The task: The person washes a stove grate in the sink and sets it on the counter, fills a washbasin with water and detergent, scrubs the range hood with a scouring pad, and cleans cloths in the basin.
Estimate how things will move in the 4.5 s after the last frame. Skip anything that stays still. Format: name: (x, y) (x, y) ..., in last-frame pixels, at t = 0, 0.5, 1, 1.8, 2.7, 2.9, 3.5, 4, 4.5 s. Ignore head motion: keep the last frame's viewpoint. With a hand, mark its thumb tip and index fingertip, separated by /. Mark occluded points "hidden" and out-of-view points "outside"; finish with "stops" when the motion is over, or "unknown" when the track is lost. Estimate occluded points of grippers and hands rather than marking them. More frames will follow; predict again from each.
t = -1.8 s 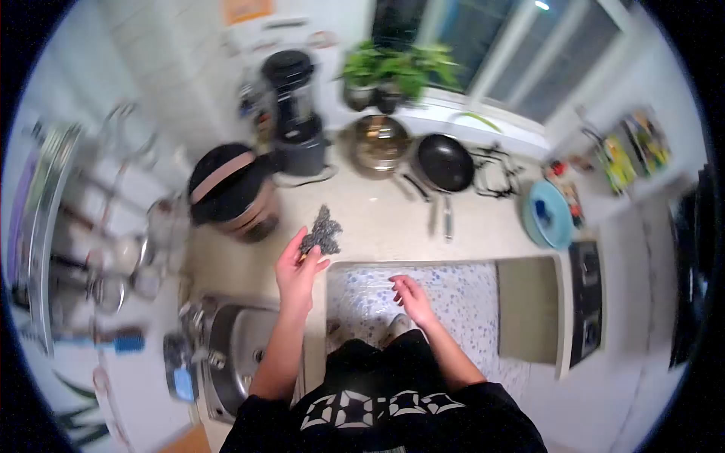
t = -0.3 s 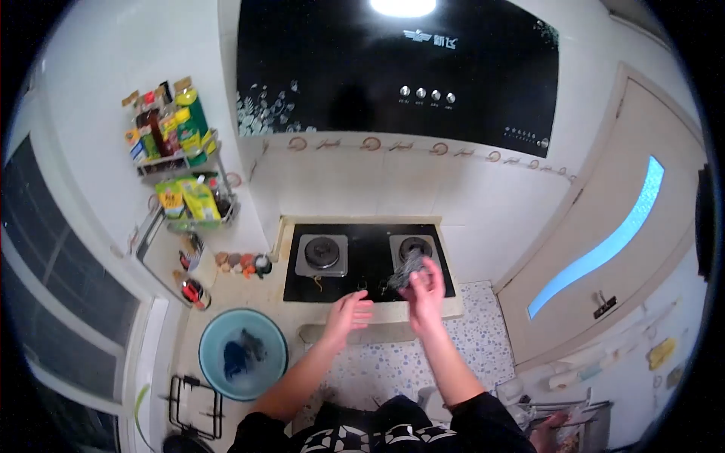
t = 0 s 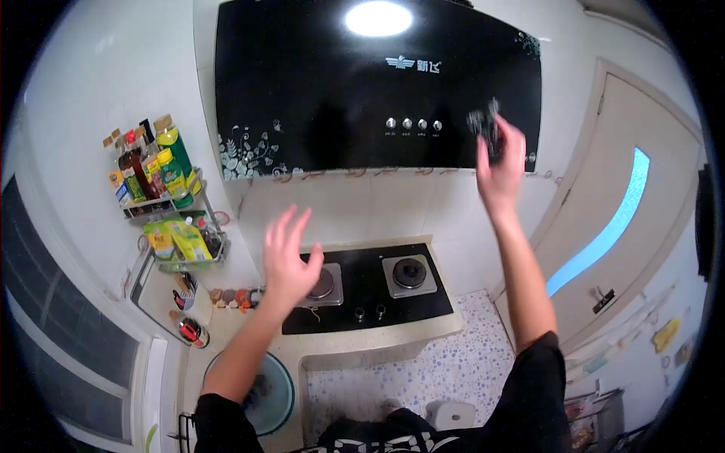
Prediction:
steel wool scouring pad: (486, 127) (367, 62) hidden hidden outside (321, 16) outside outside outside
left hand: (314, 245)/(308, 214) (307, 118)/(306, 81) (313, 113)/(309, 79) (312, 118)/(305, 81) (313, 118)/(302, 82) (312, 120)/(300, 82) (311, 119)/(293, 83) (304, 114)/(271, 77) (305, 115)/(272, 77)
right hand: (484, 139)/(497, 118) (381, 86)/(372, 67) (436, 66)/(422, 44) (450, 47)/(438, 28) (386, 17)/(373, 1) (354, 33)/(333, 17) (357, 3)/outside (340, 15)/(318, 1) (391, 12)/outside

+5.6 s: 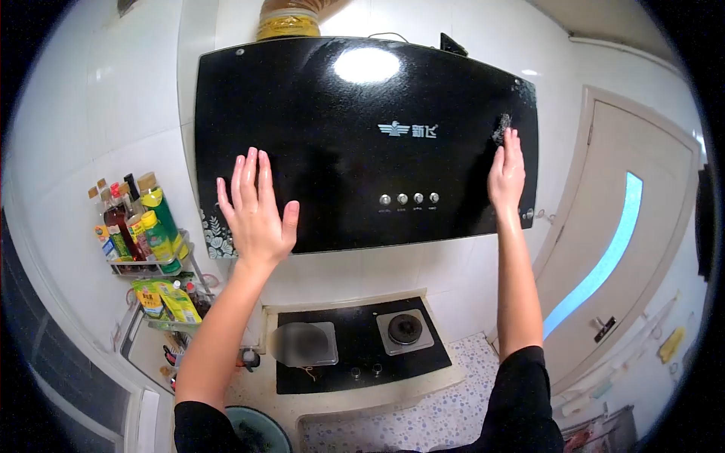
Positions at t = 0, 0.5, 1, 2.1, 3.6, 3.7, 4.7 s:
steel wool scouring pad: (503, 129) (506, 144) (530, 158) (534, 90) hidden (236, 81) (238, 49)
left hand: (297, 199)/(262, 153) (305, 199)/(275, 153) (308, 199)/(279, 152) (312, 198)/(280, 154) (198, 203)/(194, 181) stops
right hand: (499, 147)/(504, 127) (508, 171)/(511, 145) (530, 178)/(535, 157) (533, 103)/(536, 85) (309, 69)/(286, 45) (275, 107)/(249, 88) (257, 72)/(242, 43)

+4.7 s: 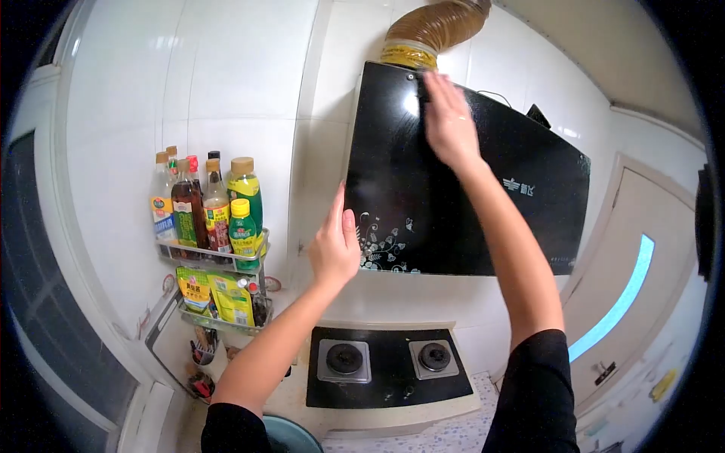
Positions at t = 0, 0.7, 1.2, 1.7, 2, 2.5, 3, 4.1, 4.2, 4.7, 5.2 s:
steel wool scouring pad: (424, 77) (417, 212) (414, 122) (422, 117) (396, 255) (384, 248) (433, 212) (490, 259) (503, 260) (565, 270) (580, 239)
left hand: (350, 214)/(342, 185) (401, 226)/(416, 213) (391, 134)/(411, 121) (398, 130)/(420, 116) (364, 261)/(392, 250) (367, 264)/(384, 245) (414, 228)/(434, 211) (468, 267)/(493, 256) (483, 267)/(505, 256) (556, 279)/(565, 270) (571, 244)/(581, 236)
right hand: (435, 106)/(431, 74) (449, 251)/(455, 217) (503, 300)/(519, 283) (473, 302)/(461, 299) (459, 311)/(445, 311) (434, 409)/(434, 409) (457, 415)/(460, 407) (487, 399)/(492, 385) (493, 383)/(500, 365) (549, 312)/(564, 289) (541, 320)/(548, 299)

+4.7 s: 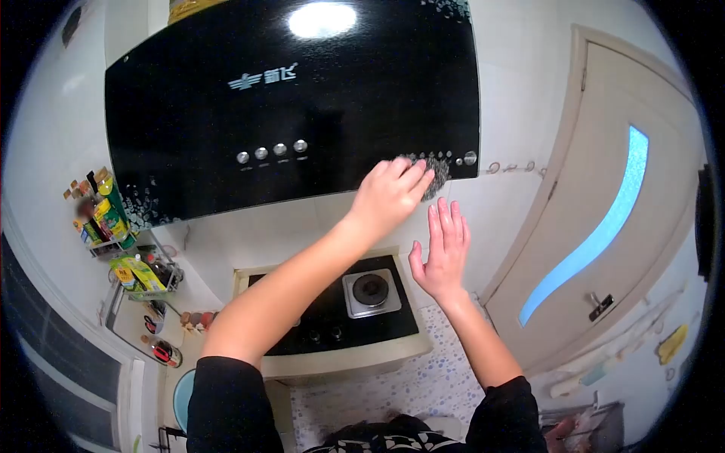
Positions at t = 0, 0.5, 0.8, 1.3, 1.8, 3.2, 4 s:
steel wool scouring pad: (429, 173) (448, 115) (454, 158) (482, 170) (329, 141) (218, 217) (201, 421)
left hand: (413, 191)/(430, 173) (428, 127)/(451, 110) (432, 165)/(454, 152) (466, 181)/(484, 168) (299, 160)/(326, 138) (219, 241)/(215, 224) (217, 427)/(213, 423)
right hand: (422, 245)/(433, 208) (439, 251)/(439, 221) (471, 301)/(474, 276) (467, 330)/(469, 310) (470, 379)/(471, 366) (477, 384)/(478, 382) (266, 402)/(257, 393)

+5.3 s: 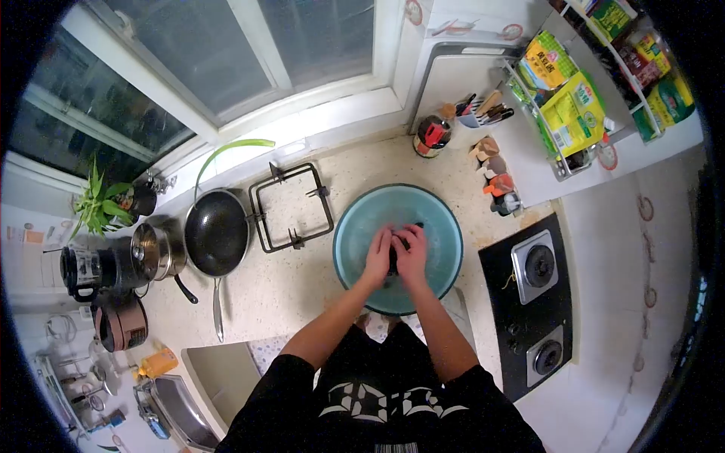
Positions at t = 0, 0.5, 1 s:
left hand: (387, 231)/(395, 226) (386, 229)/(389, 237) (384, 240)/(384, 235)
right hand: (394, 240)/(396, 235) (397, 233)/(398, 221) (394, 244)/(396, 231)

